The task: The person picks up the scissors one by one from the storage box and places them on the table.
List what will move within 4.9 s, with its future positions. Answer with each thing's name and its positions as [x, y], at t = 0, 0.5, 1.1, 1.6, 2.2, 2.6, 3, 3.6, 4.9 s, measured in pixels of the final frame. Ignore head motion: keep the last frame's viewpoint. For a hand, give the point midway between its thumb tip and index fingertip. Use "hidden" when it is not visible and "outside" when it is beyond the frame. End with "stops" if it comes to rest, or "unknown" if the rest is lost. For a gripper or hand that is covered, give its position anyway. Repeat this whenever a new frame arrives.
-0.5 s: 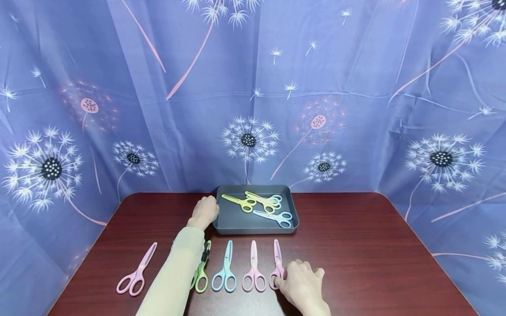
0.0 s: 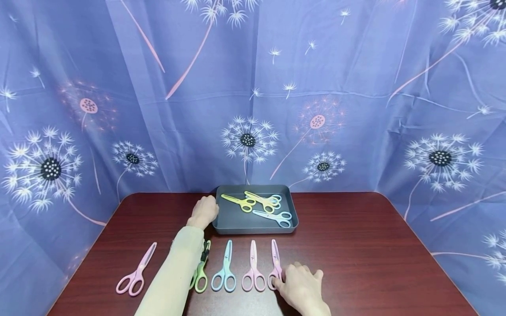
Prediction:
right hand: [282, 283] [281, 283] [286, 262] [294, 228] [295, 212] [287, 212] [287, 221] [288, 223] [291, 216]

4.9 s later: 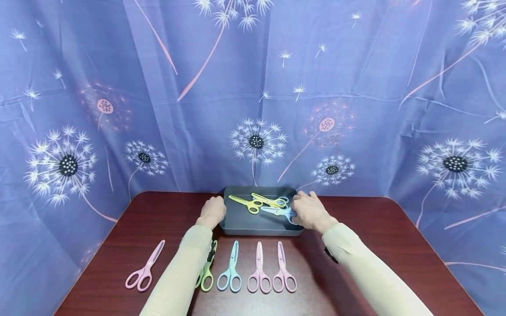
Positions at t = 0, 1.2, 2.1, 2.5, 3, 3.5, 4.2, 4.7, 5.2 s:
blue scissors: [282, 212] [307, 235] [314, 259] [314, 264] [311, 267] [309, 267] stops
right hand: [298, 219] [322, 244] [329, 271] [329, 277] [322, 280] [318, 282] stops

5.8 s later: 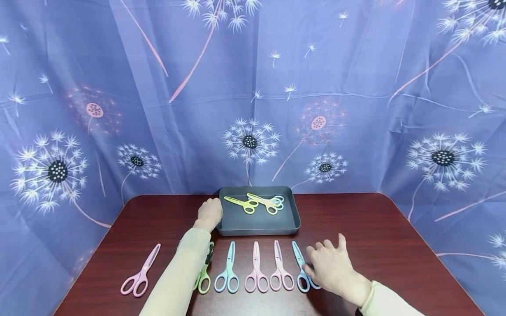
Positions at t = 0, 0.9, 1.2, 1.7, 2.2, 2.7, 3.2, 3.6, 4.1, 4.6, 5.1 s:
right hand: [311, 261] [290, 214] [285, 207] [279, 204] [275, 206] [275, 207] [276, 206] [274, 203] [274, 204] [276, 204] [283, 205]

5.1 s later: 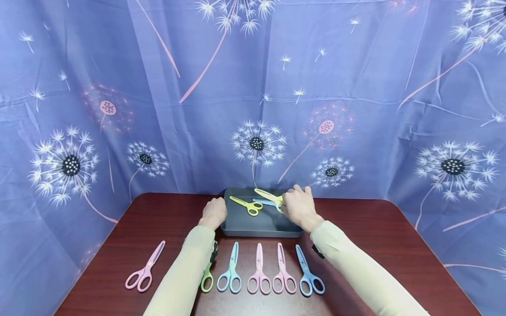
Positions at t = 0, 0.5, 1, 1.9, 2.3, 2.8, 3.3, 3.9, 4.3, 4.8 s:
yellow scissors: [276, 199] [280, 204] [290, 203] [311, 204] [323, 219] [330, 241] [332, 259] [333, 270] stops
right hand: [288, 207] [293, 212] [303, 213] [323, 215] [335, 232] [342, 255] [343, 275] [342, 286] stops

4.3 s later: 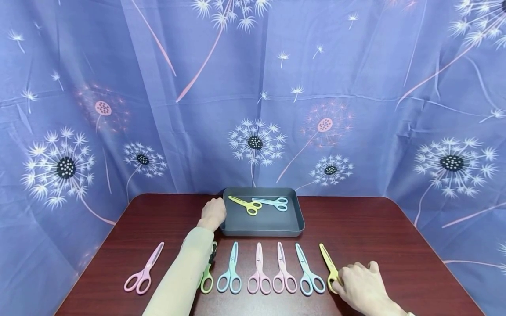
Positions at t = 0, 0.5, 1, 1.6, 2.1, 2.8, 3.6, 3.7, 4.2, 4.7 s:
right hand: [342, 287] [342, 287] [343, 287] [339, 276] [329, 249] [300, 221] [273, 211] [271, 209] [266, 201] [260, 205]

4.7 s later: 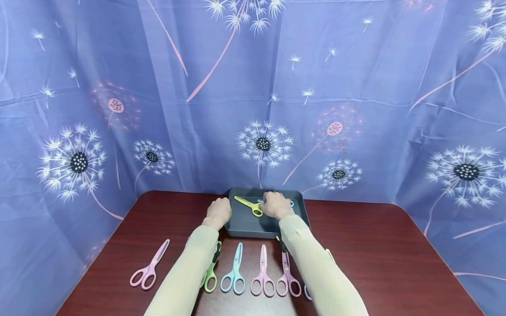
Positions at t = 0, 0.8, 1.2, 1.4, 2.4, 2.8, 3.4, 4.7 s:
yellow scissors: [252, 205] [253, 207] [255, 208] [257, 209] [270, 201] [282, 202] [305, 209] [361, 250]
right hand: [265, 206] [262, 212] [264, 212] [264, 212] [279, 206] [290, 209] [317, 219] [371, 264]

